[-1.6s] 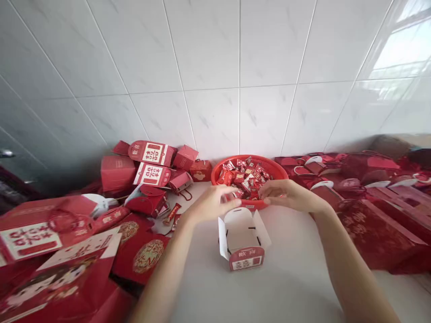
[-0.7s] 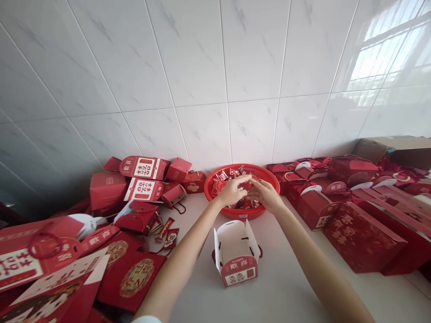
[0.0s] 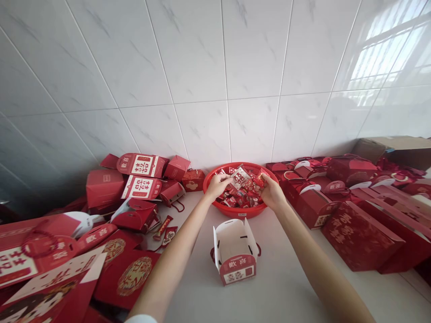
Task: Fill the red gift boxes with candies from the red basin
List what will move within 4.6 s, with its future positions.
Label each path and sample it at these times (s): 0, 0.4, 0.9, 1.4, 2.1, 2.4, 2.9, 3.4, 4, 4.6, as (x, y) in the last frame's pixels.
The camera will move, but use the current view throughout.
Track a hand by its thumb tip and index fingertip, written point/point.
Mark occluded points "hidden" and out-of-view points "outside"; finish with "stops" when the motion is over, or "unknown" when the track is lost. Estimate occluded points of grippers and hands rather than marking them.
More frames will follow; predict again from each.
left hand: (232, 179)/(233, 182) (226, 180)/(227, 175) (232, 202)/(235, 197) (240, 184)/(242, 176) (234, 210)/(237, 206) (235, 211)/(236, 210) (246, 201)/(241, 201) unknown
right hand: (259, 173)/(261, 176) (259, 173)/(260, 176) (257, 175)/(259, 178) (253, 179)/(250, 178) (256, 177)/(253, 178) (255, 177)/(252, 178) (256, 177)/(254, 179) (255, 177)/(254, 179) (256, 177)/(253, 178) (254, 177)/(250, 176)

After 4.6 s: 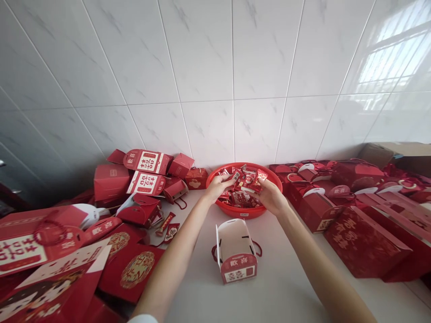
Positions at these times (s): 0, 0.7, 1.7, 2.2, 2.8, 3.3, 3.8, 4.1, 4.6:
handful of red wrapped candies: (259, 182) (270, 173) (272, 174) (238, 209) (232, 226) (237, 250) (237, 250) hidden hidden
left hand: (241, 181)/(239, 179) (235, 189)/(237, 189) (237, 191)/(235, 196) (228, 232)/(230, 234) (220, 254)/(224, 237) (220, 257)/(232, 224) (232, 247)/(240, 230) (242, 240)/(246, 228) (246, 238)/(244, 231)
right hand: (258, 178)/(255, 177) (270, 170)/(268, 172) (271, 169)/(267, 171) (246, 211)/(243, 212) (229, 229)/(238, 237) (249, 242)/(248, 238) (256, 247)/(251, 240) (255, 244)/(243, 234) (242, 266)/(239, 231)

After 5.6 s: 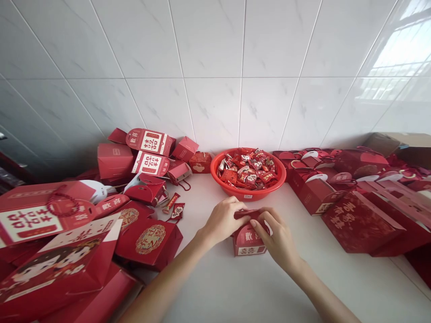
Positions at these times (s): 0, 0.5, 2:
red gift box with white label: (250, 234) (253, 235) (270, 228)
left hand: (248, 216)/(251, 211) (251, 227)/(253, 212) (303, 224)/(304, 202)
right hand: (254, 219)/(257, 227) (264, 214)/(258, 208) (272, 204)/(274, 214)

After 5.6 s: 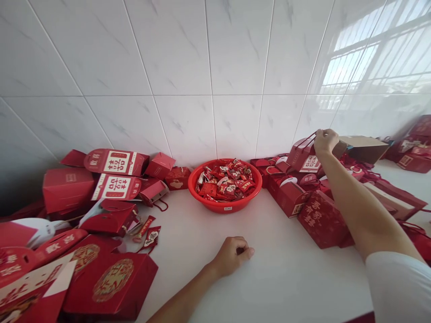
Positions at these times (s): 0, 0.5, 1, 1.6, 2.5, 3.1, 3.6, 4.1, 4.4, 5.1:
red gift box with gold emblem: (113, 286) (113, 286) (113, 286) (113, 286) (113, 286) (113, 286) (113, 286) (110, 292) (164, 254) (213, 239)
loose red wrapped candies: (149, 232) (149, 232) (149, 232) (149, 232) (180, 218) (177, 220) (217, 184) hidden hidden hidden
left hand: (254, 252)/(247, 262) (252, 253)/(246, 262) (252, 256)/(246, 262) (252, 257)/(247, 265) (187, 226)/(188, 214) (181, 220)/(185, 212) (225, 181)/(225, 174) (180, 187)/(182, 183) (166, 196)/(168, 193) (211, 226)/(214, 212)

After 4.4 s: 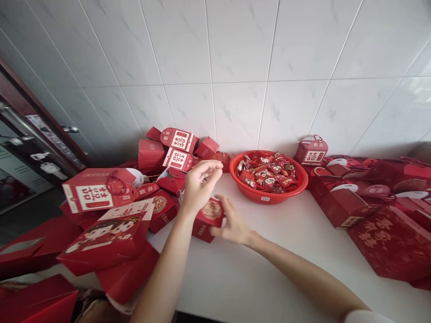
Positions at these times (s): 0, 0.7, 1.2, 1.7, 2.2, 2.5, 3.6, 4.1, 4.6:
red gift box with gold emblem: (208, 218) (250, 219) (248, 221) (249, 227) (252, 230) (259, 217) (260, 222) stops
left hand: (221, 170)/(222, 168) (251, 207)/(254, 196) (240, 202)/(248, 198) (235, 201)/(240, 205) (235, 240)/(250, 209) (250, 224)/(255, 196) (253, 172)/(258, 171) (263, 169)/(263, 168) (264, 171)/(264, 176)
right hand: (208, 232)/(210, 199) (263, 212)/(260, 200) (247, 223)/(252, 214) (260, 228)/(261, 229) (261, 247)/(259, 208) (269, 228)/(266, 209) (269, 175)/(270, 173) (273, 163)/(275, 165) (273, 163)/(276, 166)

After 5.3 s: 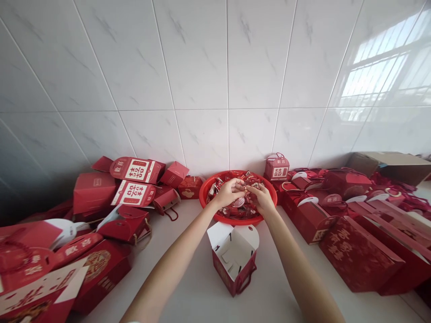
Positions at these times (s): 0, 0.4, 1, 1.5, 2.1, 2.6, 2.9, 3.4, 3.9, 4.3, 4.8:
red gift box with gold emblem: (234, 260) (234, 260) (234, 260) (234, 260) (234, 260) (230, 273) (231, 275) (230, 278) (230, 277) (230, 276) (230, 273)
small bunch of red wrapped candies: (251, 191) (253, 193) (241, 228) (231, 258) hidden hidden hidden hidden hidden hidden hidden
round red and white snack packet: hidden (238, 201) (220, 226) (213, 224) (222, 269) (222, 269) hidden hidden hidden hidden hidden
left hand: (244, 194)/(245, 185) (242, 206)/(241, 199) (228, 213)/(224, 220) (222, 214)/(223, 217) (222, 239)/(222, 232) (215, 287)/(222, 248) (227, 291)/(232, 260) (225, 269)/(227, 247) (228, 274)/(229, 258) (228, 272)/(231, 256) (238, 267)/(241, 248)
right hand: (245, 186)/(251, 186) (246, 185)/(253, 187) (230, 223)/(229, 217) (227, 222)/(234, 225) (238, 224)/(242, 224) (248, 263)/(242, 236) (241, 254)/(235, 231) (233, 264)/(234, 263) (243, 264)/(259, 275) (246, 284)/(256, 283) (258, 257)/(263, 262)

